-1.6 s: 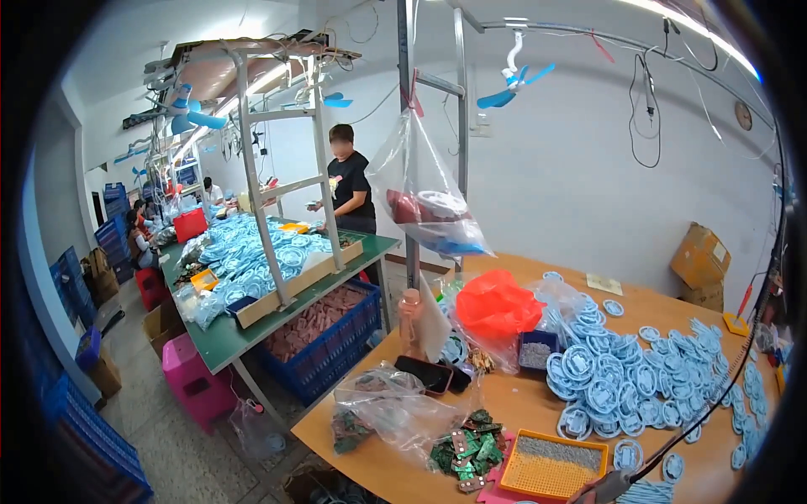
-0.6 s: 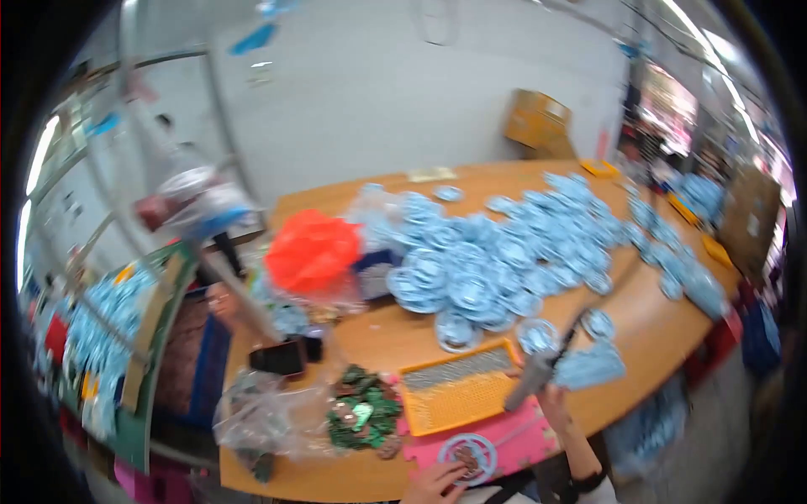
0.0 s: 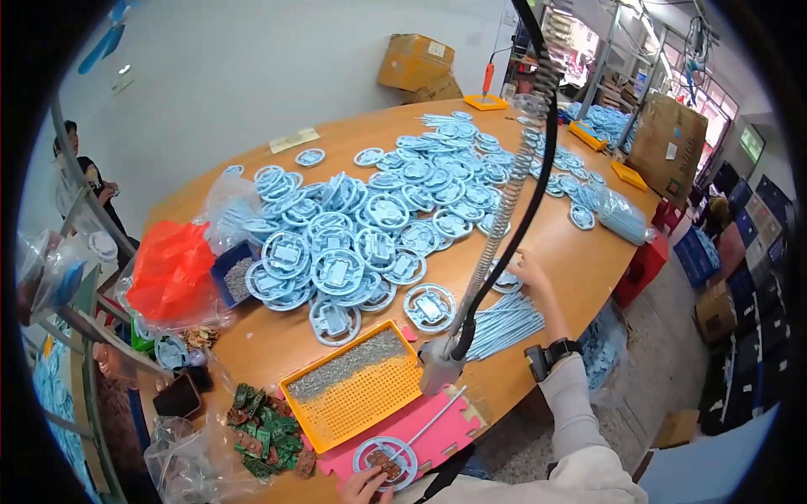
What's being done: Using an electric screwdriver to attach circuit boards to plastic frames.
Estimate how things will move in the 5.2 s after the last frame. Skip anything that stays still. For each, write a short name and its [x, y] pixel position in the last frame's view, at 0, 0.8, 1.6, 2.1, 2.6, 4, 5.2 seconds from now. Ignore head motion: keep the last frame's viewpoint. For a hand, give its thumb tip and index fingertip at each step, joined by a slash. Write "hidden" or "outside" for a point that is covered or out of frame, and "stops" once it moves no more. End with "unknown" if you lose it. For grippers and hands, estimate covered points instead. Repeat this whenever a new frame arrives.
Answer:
light blue steering wheel cover: [506, 275] [490, 420] [407, 456] [389, 460] [389, 460] [387, 462] hidden
gray electric screwdriver: [441, 362] [441, 362] [441, 362] [441, 362] [441, 362] [441, 362] [486, 342]
left hand: [392, 487]/[390, 475] [402, 484]/[396, 461] [371, 491]/[367, 471] [377, 482]/[367, 459] [377, 480]/[370, 457] [381, 475]/[369, 448] [392, 493]/[401, 478]
right hand: [512, 265]/[523, 249] [520, 386]/[473, 397] [421, 479]/[391, 440] [407, 476]/[374, 446] [406, 474]/[377, 444] [393, 464]/[370, 434] [444, 376]/[450, 341]

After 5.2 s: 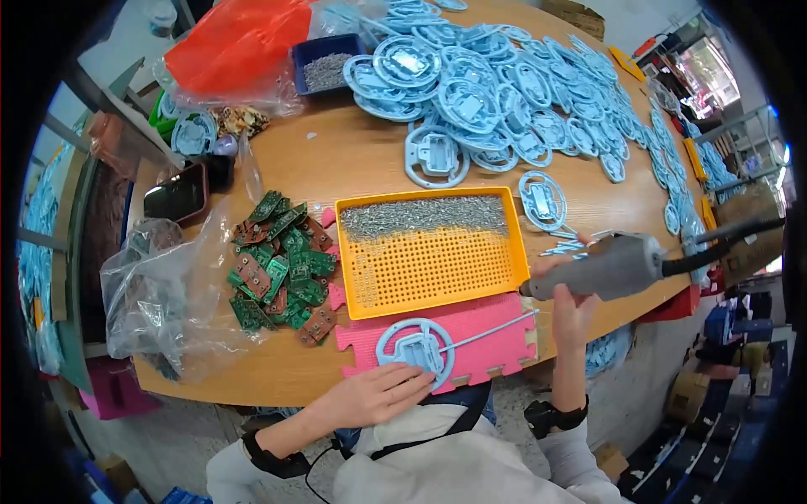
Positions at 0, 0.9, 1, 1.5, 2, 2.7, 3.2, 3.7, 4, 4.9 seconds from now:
gray electric screwdriver: [601, 271] [407, 266] [387, 265] [365, 265] [369, 275] [488, 359] [478, 369] [463, 309] [393, 285] [518, 364]
thin light blue rod: [492, 330] [486, 343] [485, 344] [493, 345] [497, 339] [504, 331] [502, 331] [486, 348] [490, 342] [502, 325]
left hand: [402, 398]/[424, 384] [417, 394]/[441, 366] stops
right hand: [547, 283]/[565, 248] [469, 348]/[407, 236] [447, 342]/[391, 234] [420, 330]/[370, 239] [415, 352]/[368, 248] [486, 423]/[465, 336] [460, 437]/[446, 348] [477, 393]/[429, 269] [424, 362]/[367, 245] [530, 439]/[496, 339]

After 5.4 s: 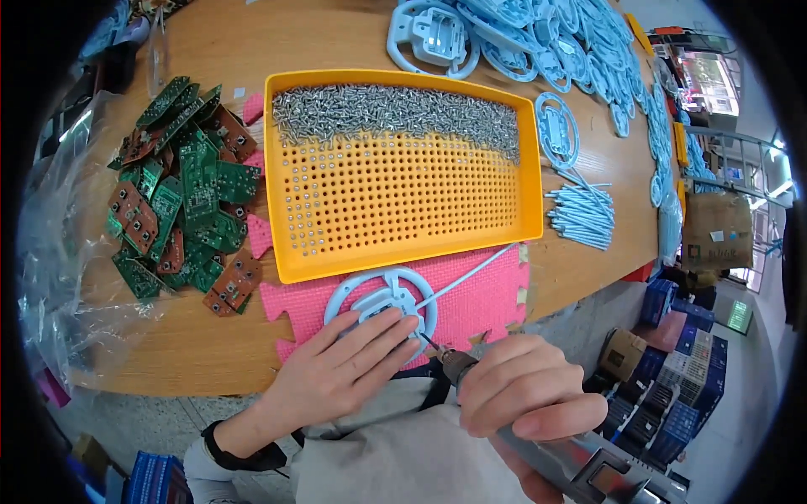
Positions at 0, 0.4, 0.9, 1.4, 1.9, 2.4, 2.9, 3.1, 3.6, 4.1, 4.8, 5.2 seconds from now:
gray electric screwdriver: [555, 454] [538, 456] [595, 432] [456, 342] [415, 347] [483, 477] [448, 458] [445, 445] [498, 447] [411, 361] [502, 499] [446, 491]
left hand: [376, 368]/[408, 345] [378, 369]/[410, 344] [382, 368]/[416, 341] [380, 375]/[415, 341] [381, 377]/[415, 341] [383, 374]/[418, 343] [381, 378]/[408, 345] [386, 380]/[411, 350] [386, 377]/[420, 343] [386, 379]/[420, 342] [409, 391]/[411, 343] [405, 386]/[430, 336]
right hand: [500, 445]/[508, 424] [486, 451]/[498, 426] [567, 464]/[542, 427] outside/[333, 202] outside/[314, 213] [458, 475]/[477, 438] outside/[365, 399] outside/[361, 390] outside/[479, 459] outside/[334, 254] outside [390, 469]/[395, 467]

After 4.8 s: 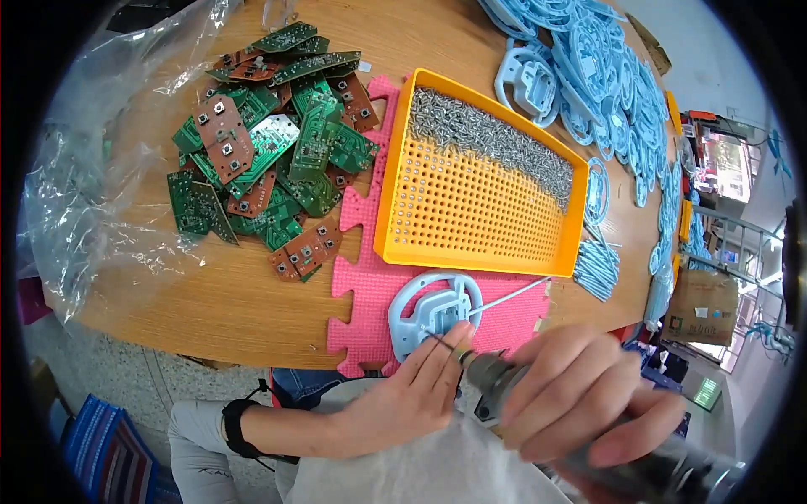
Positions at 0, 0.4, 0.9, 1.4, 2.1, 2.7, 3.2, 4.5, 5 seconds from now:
gray electric screwdriver: [599, 435] [523, 458] [528, 453] [620, 366] [592, 328] [616, 393] [539, 466] [610, 352] [600, 313]
left hand: [434, 390]/[446, 346] [427, 385]/[463, 342] [436, 394]/[464, 346] [425, 389]/[448, 346] [425, 388]/[448, 345] [415, 377]/[444, 340] [418, 361]/[455, 340] stops
right hand: [586, 470]/[595, 447] [464, 446]/[481, 439] [463, 434]/[476, 427] [640, 487]/[656, 346] [587, 451]/[557, 245] [645, 494]/[680, 362] [494, 463]/[513, 449] [626, 468]/[629, 292] [596, 427]/[555, 216]

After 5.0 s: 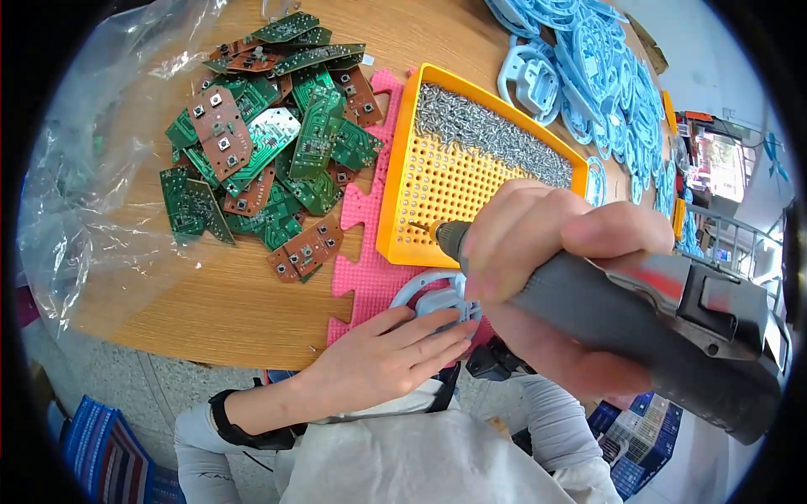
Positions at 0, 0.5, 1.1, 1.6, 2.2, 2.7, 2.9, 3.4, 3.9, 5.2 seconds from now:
light blue wheel-shaped base frame: [436, 307] [436, 307] [433, 311] [421, 307] [422, 309] [423, 307] [419, 297] [330, 422] hidden hidden
gray electric screwdriver: [612, 319] [619, 319] [622, 414] [615, 391] [606, 395] [610, 388] [633, 365] [651, 339] [660, 297] [660, 297]
thin light blue rod: hidden hidden [521, 289] [519, 308] [517, 329] [482, 352] [467, 362] [427, 385] hidden hidden
light blue wheel-shaped base frame: [530, 82] [530, 82] [530, 82] [530, 82] [530, 82] [530, 82] [530, 82] [530, 82] [530, 82] [433, 323]
thin light blue rod: hidden hidden hidden hidden hidden hidden hidden hidden [586, 282] [549, 338]
left hand: [419, 366]/[458, 340] [419, 364]/[457, 340] [451, 372]/[480, 326] [456, 346]/[469, 316] [458, 343]/[463, 318] [459, 342]/[463, 315] [455, 349]/[468, 309] [351, 452]/[365, 398] [350, 311]/[344, 254] [380, 362]/[401, 356]
right hand: [608, 429]/[581, 228] [623, 447]/[635, 253] [639, 467]/[647, 395] [600, 453]/[616, 359] [595, 454]/[607, 363] [578, 446]/[584, 356] [594, 429]/[574, 339] [616, 361]/[608, 273] [576, 283]/[583, 280] [543, 337]/[553, 332]

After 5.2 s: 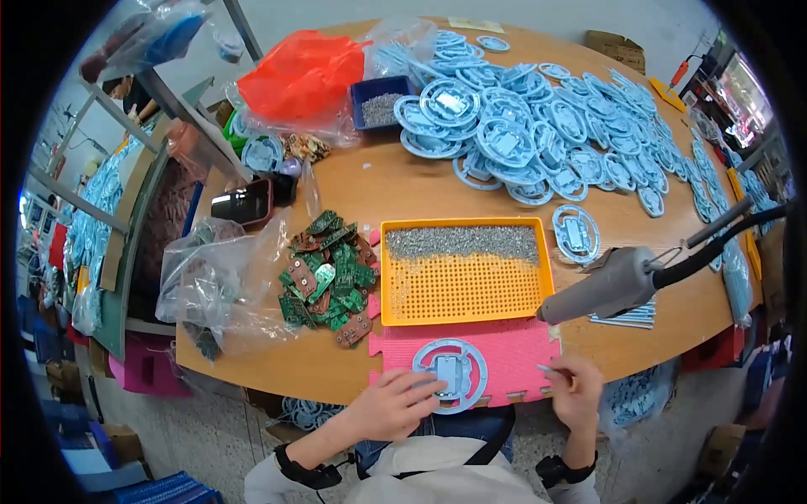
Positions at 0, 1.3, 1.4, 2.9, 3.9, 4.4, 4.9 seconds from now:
brown circuit board: [353, 330] [445, 378] [445, 379] [446, 379] [443, 376] [447, 373] [450, 372]
thin light blue rod: [555, 372] [517, 369] [517, 370] [515, 365] [519, 368] [518, 353] [510, 354]
left hand: [416, 408]/[428, 401] [428, 391]/[444, 377] [427, 391]/[444, 377] [448, 406]/[445, 382] [447, 404]/[443, 376] [451, 401]/[448, 372] [454, 396]/[452, 366]
right hand: [549, 372]/[556, 365] [471, 363]/[476, 351] [471, 363]/[476, 351] [471, 362]/[474, 348] [505, 382]/[487, 370] [509, 367]/[495, 358] [496, 361]/[493, 355]

